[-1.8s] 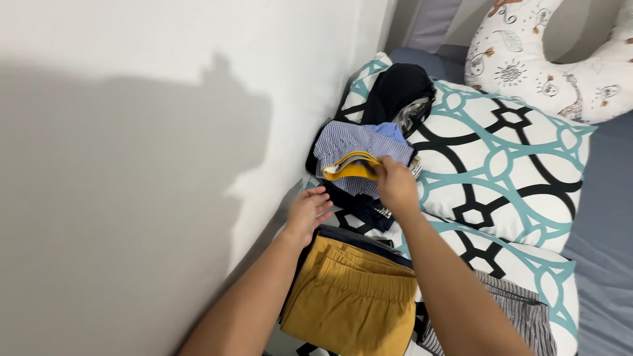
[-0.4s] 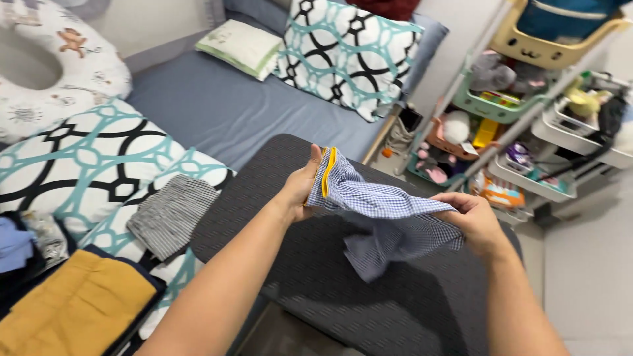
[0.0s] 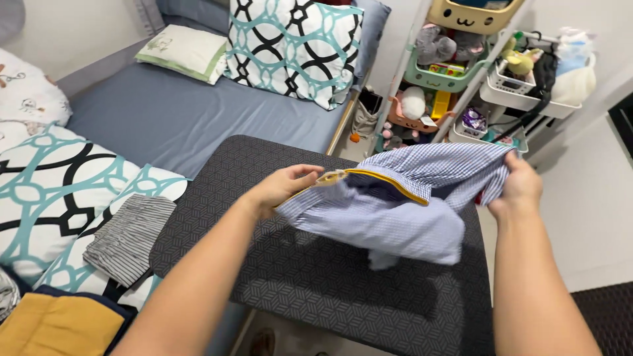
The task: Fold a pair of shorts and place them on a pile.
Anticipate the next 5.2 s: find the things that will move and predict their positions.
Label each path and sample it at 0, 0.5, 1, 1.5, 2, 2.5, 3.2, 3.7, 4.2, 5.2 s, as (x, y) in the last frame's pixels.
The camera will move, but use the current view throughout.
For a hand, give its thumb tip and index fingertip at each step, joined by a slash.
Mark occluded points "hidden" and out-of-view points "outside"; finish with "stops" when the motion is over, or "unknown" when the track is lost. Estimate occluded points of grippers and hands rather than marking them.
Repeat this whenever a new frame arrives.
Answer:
blue checked shorts with yellow waistband: (401, 203) (361, 206) (367, 205) (348, 188) (343, 177) (339, 181) (357, 168) (327, 200) (324, 206) (353, 92)
left hand: (317, 175)/(324, 174) (303, 222)/(284, 201) (333, 219)/(339, 203) (299, 146)/(315, 166) (281, 208)/(278, 209) (281, 195)/(258, 194) (283, 153)/(292, 140) (254, 183)/(261, 180) (302, 271)/(296, 274) (287, 36)/(291, 47)
right hand: (500, 150)/(486, 149) (318, 218)/(329, 216) (341, 206)/(333, 196) (427, 183)/(412, 176) (420, 228)/(420, 236) (418, 230)/(406, 226) (441, 191)/(445, 174) (333, 267)/(327, 255) (409, 242)/(419, 236) (458, 96)/(447, 93)

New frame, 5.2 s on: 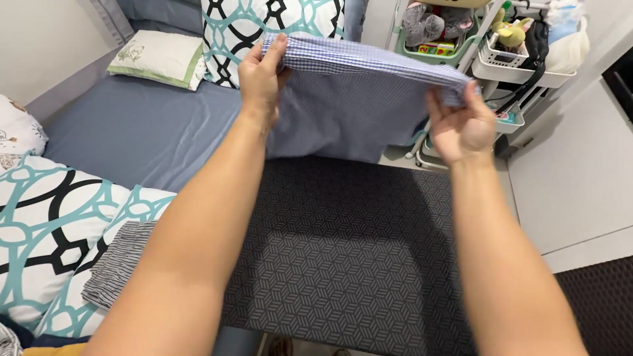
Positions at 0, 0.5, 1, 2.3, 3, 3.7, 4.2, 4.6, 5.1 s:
blue checked shorts with yellow waistband: (356, 94) (355, 223) (351, 232) (353, 226) (352, 225) (353, 232) stops
left hand: (276, 37)/(282, 48) (279, 255)/(270, 239) (279, 205)/(274, 212) (371, 264)/(368, 236) (288, 225)/(261, 210) (331, 246)/(330, 219) (328, 233)/(328, 208) (319, 229)/(319, 203) (304, 239)/(300, 212)
right hand: (471, 88)/(457, 84) (419, 301)/(421, 305) (434, 218)/(432, 221) (415, 221)/(440, 204) (404, 258)/(418, 239) (334, 248)/(351, 222) (341, 228)/(355, 203) (338, 223)/(351, 198) (352, 229)/(386, 207)

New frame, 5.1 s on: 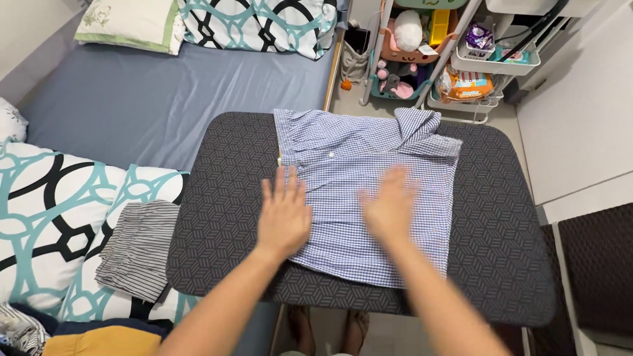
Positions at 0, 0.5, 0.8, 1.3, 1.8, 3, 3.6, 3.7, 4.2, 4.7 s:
left hand: (311, 207)/(304, 178) (298, 235)/(283, 201) (287, 234)/(275, 202) (279, 221)/(278, 212) (262, 232)/(270, 203) (308, 198)/(306, 172) (305, 200)/(303, 174) (305, 201)/(304, 175) (293, 209)/(293, 184) (290, 211)/(290, 183)
right hand: (360, 192)/(395, 167) (384, 231)/(426, 203) (353, 237)/(386, 202) (360, 242)/(398, 209) (326, 238)/(356, 204) (317, 207)/(340, 178) (383, 223)/(421, 200) (382, 233)/(423, 209) (362, 217)/(394, 186) (352, 190)/(374, 160)

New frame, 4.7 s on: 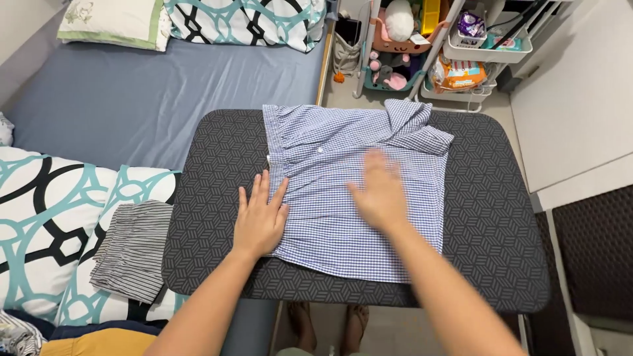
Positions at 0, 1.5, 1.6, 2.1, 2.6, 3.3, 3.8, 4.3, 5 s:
blue checked shorts with yellow waistband: (356, 190) (332, 217) (332, 213) stops
left hand: (287, 207)/(285, 180) (275, 156)/(275, 154) (274, 151)/(276, 133) (351, 178)/(356, 158) (394, 192)/(385, 160) (267, 190)/(243, 175) (260, 159)/(263, 146) (259, 162)/(258, 142) (254, 174)/(259, 144)
right hand: (348, 185)/(369, 153) (394, 156)/(405, 151) (405, 139)/(416, 140) (421, 219)/(424, 213) (434, 240)/(448, 239) (354, 189)/(370, 159) (318, 171)/(337, 140) (287, 157)/(294, 128) (276, 169)/(277, 134)

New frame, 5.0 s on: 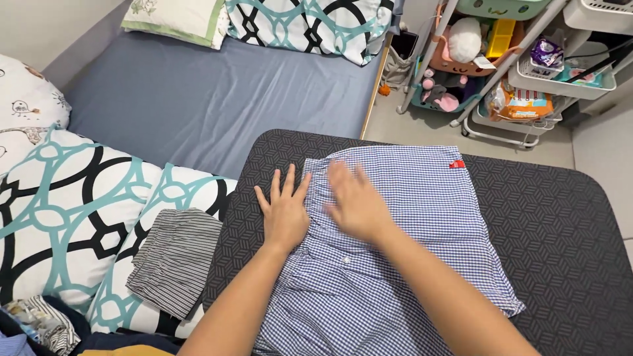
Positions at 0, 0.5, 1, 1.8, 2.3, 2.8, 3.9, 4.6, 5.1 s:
blue checked shorts with yellow waistband: (384, 255) (384, 255) (384, 255) (384, 255) (384, 255) (384, 255) (384, 255) (395, 285) (406, 205)
left hand: (298, 207)/(308, 175) (295, 205)/(304, 172) (346, 197)/(351, 169) (419, 249)/(403, 206) (342, 209)/(323, 178) (344, 196)/(333, 164) (269, 298)/(273, 260) (313, 234)/(324, 231) (336, 182)/(342, 175)
right hand: (325, 207)/(330, 168) (359, 235)/(376, 200) (350, 186)/(366, 152) (446, 258)/(483, 227) (396, 248)/(430, 210) (374, 207)/(393, 173) (475, 320)/(486, 278) (521, 273)/(503, 260) (488, 199)/(472, 194)

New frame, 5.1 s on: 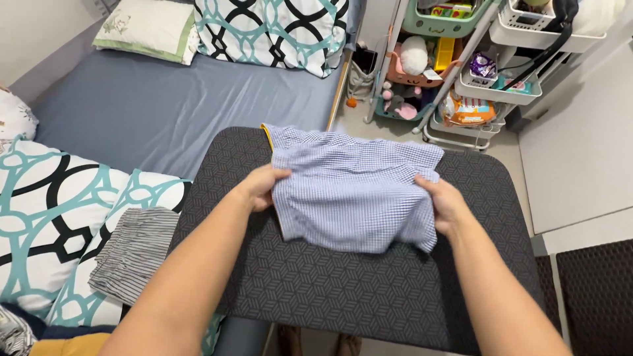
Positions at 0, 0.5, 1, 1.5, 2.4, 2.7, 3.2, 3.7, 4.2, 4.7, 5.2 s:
blue checked shorts with yellow waistband: (354, 190) (366, 186) (351, 217) (352, 215) (342, 222) stops
left hand: (290, 171)/(297, 166) (287, 167)/(296, 143) (285, 205)/(281, 185) (282, 199)/(263, 169) (405, 333)/(412, 277) (283, 186)/(257, 181) (282, 177)/(265, 175) (309, 208)/(305, 180) (288, 217)/(284, 187) (271, 240)/(265, 210) (252, 239)/(260, 217)
right hand: (414, 178)/(404, 176) (444, 207)/(457, 191) (444, 212)/(449, 213) (440, 200)/(461, 194) (431, 186)/(439, 186) (406, 201)/(411, 196) (366, 198)/(419, 181) (416, 204)/(448, 187) (409, 205)/(437, 185) (361, 254)/(392, 226) (292, 264)/(325, 227)

